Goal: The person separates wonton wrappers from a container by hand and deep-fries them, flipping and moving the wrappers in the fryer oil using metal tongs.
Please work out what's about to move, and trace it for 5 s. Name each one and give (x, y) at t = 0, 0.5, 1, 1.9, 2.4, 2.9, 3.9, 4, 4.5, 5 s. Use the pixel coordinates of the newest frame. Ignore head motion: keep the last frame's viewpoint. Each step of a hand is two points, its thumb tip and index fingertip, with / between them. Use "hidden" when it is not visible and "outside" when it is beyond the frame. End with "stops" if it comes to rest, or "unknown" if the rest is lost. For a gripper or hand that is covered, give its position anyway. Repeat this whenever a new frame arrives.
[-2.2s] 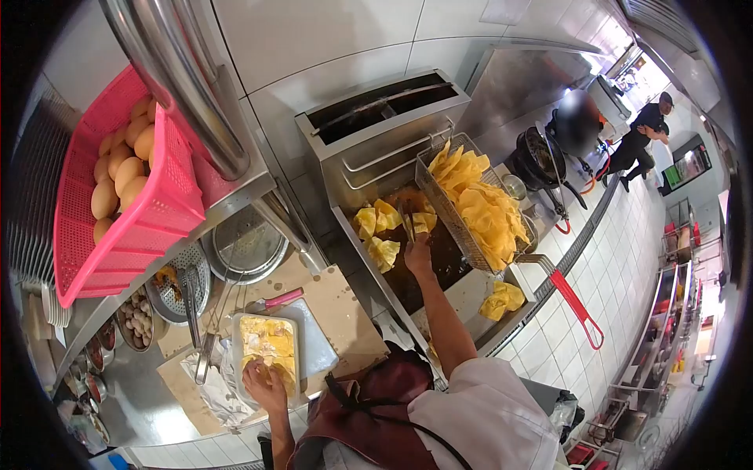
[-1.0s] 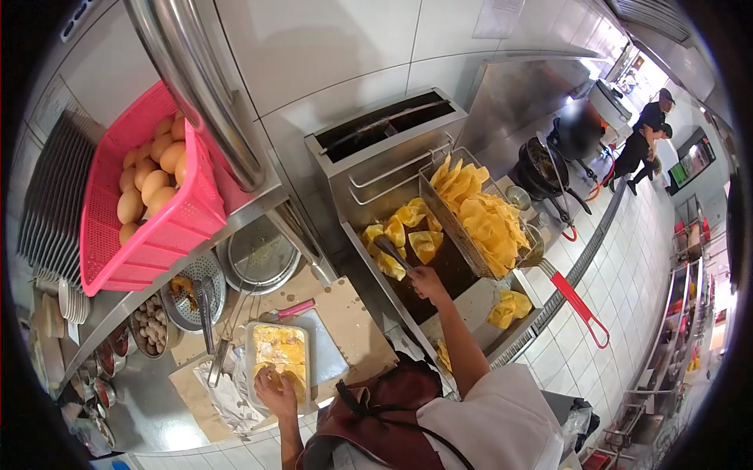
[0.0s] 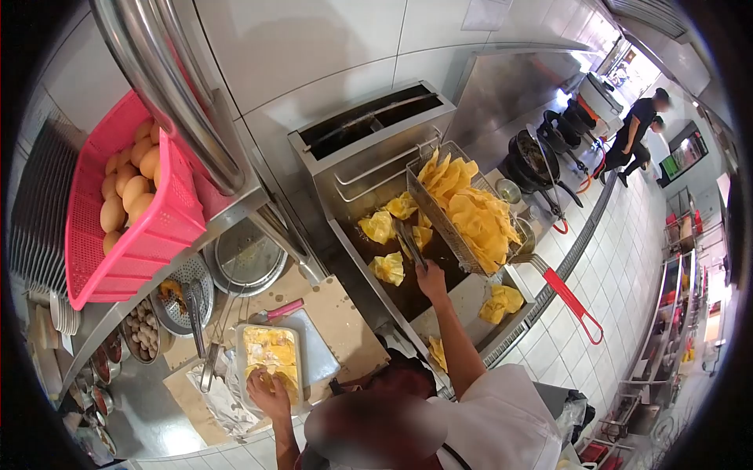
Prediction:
metal tongs: (411, 244) (393, 240) (431, 260) (428, 268) (485, 327) (480, 317) (399, 272) (405, 266) (427, 246) (422, 242)
fried wonton wrapper: (376, 227) (370, 227) (413, 243) (412, 244) (452, 305) (453, 337) hidden hidden hidden hidden
fried wonton wrapper: (419, 237) (419, 237) (419, 237) (419, 237) (419, 237) (419, 237) (356, 246) (360, 241) (406, 220) (407, 219)
right hand: (418, 263)/(421, 261) (408, 257)/(407, 264) (439, 282)/(437, 288) (437, 290)/(440, 289) (511, 353)/(513, 347) (502, 346)/(505, 348) (421, 289)/(417, 293) (425, 286)/(420, 290) (424, 261)/(419, 270) (423, 251)/(414, 255)

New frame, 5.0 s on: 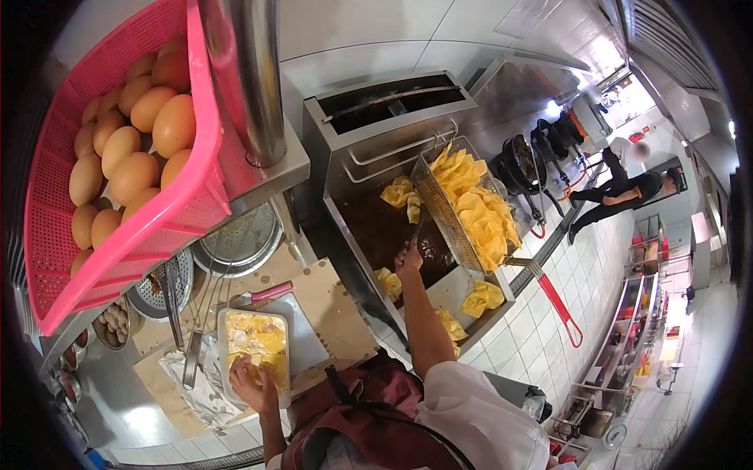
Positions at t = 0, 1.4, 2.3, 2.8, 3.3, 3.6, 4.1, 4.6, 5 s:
metal tongs: (416, 231) (420, 267) (406, 224) (398, 213) (436, 273) (460, 286) (510, 292) (475, 312) (510, 344)
fried wonton wrapper: (397, 192) (397, 192) (397, 192) (398, 190) (417, 237) (426, 239) (471, 237) (437, 274) (461, 321)
fried wonton wrapper: (418, 207) (418, 207) (409, 190) hidden hidden hidden hidden hidden hidden
right hand: (416, 240)/(406, 244) (435, 295)/(435, 301) (404, 243)/(398, 248) (393, 224)/(386, 231) (446, 305)/(445, 307) (481, 323)/(485, 315) (517, 329)/(524, 318) (496, 343)/(499, 333) (529, 359)/(531, 349)

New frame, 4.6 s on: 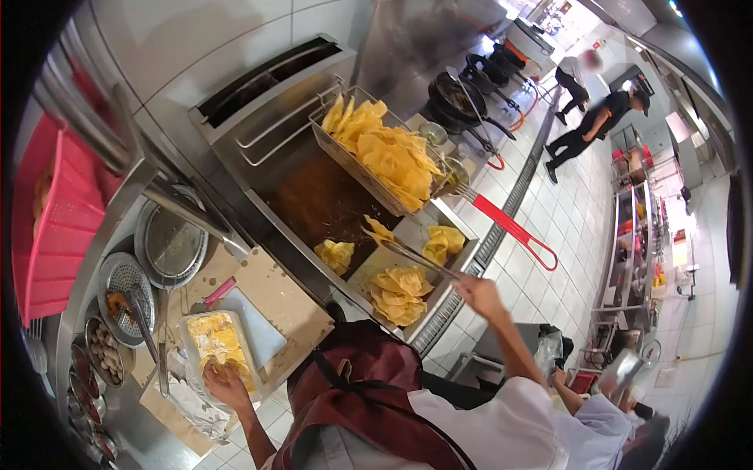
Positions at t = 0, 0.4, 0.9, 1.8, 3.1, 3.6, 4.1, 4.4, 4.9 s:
metal tongs: (419, 258) (471, 282) (466, 260) (473, 263) (476, 263) (410, 261) (355, 249) (324, 242) (371, 246)
fried wonton wrapper: (379, 231) (436, 258) (450, 230) (443, 219) (438, 240) hidden hidden hidden hidden
right hand: (453, 287)/(455, 275) (496, 297)/(497, 285) (493, 280)/(492, 271) (502, 290)/(500, 297) (504, 283)/(505, 281) (444, 275)/(441, 272) unknown

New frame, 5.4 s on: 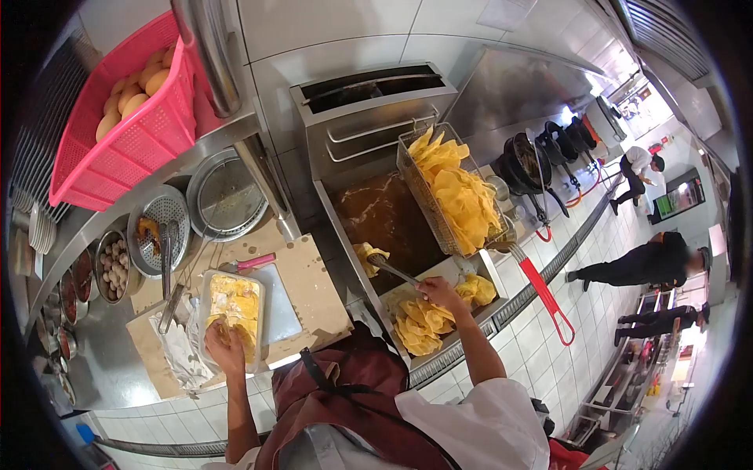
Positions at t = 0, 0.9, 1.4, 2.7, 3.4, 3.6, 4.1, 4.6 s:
metal tongs: (395, 271) (451, 258) (459, 301) (260, 225) (234, 206) stops
clear plastic container of wonton wrappers: (232, 317) (232, 317) (232, 317) (232, 317) (228, 318) (234, 318) (258, 308) (237, 322)
fried wonton wrapper: (371, 257) (432, 186) (414, 266) hidden hidden hidden hidden hidden
left hand: (232, 332)/(220, 322) (229, 335)/(217, 324) (230, 335)/(218, 324) (229, 339)/(220, 330) (226, 346)/(214, 337) (196, 352)/(184, 344) (228, 342)/(222, 340) (187, 366)/(171, 361)
right hand: (419, 286)/(422, 294) (457, 296)/(464, 291) (490, 328)/(495, 323) (291, 235)/(290, 226) (289, 304)/(290, 287) (263, 327)/(268, 313) (275, 305)/(276, 293) (252, 315)/(252, 312)

